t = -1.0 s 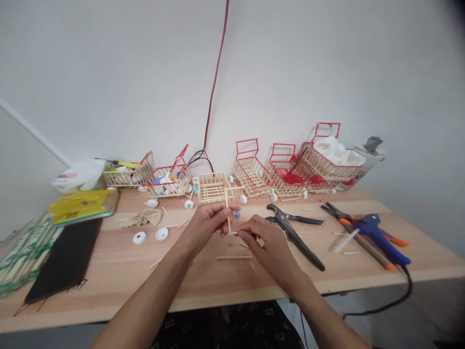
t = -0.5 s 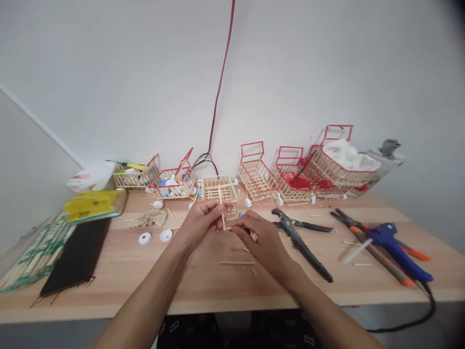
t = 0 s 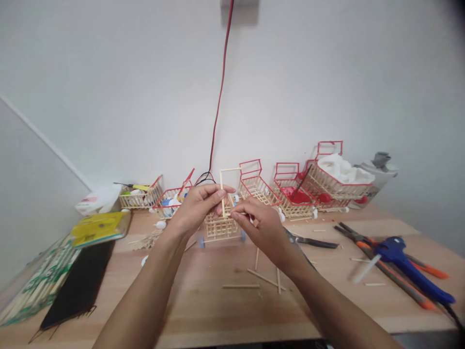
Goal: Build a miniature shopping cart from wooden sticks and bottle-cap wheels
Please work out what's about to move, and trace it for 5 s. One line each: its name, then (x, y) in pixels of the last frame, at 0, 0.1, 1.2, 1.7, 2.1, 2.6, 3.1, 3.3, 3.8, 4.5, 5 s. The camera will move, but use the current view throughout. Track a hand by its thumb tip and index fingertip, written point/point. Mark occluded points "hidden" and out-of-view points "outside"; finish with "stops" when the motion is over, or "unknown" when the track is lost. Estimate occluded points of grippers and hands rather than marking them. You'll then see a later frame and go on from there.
U-shaped wooden stick handle frame: (222, 193) (223, 187) (211, 167) stops
left hand: (228, 192)/(235, 191) (229, 185)/(236, 185) (219, 165)/(226, 166) stops
right hand: (234, 213)/(232, 219) (234, 208)/(232, 212) (226, 189)/(222, 192) (227, 192)/(225, 188) (229, 188)/(225, 190) stops

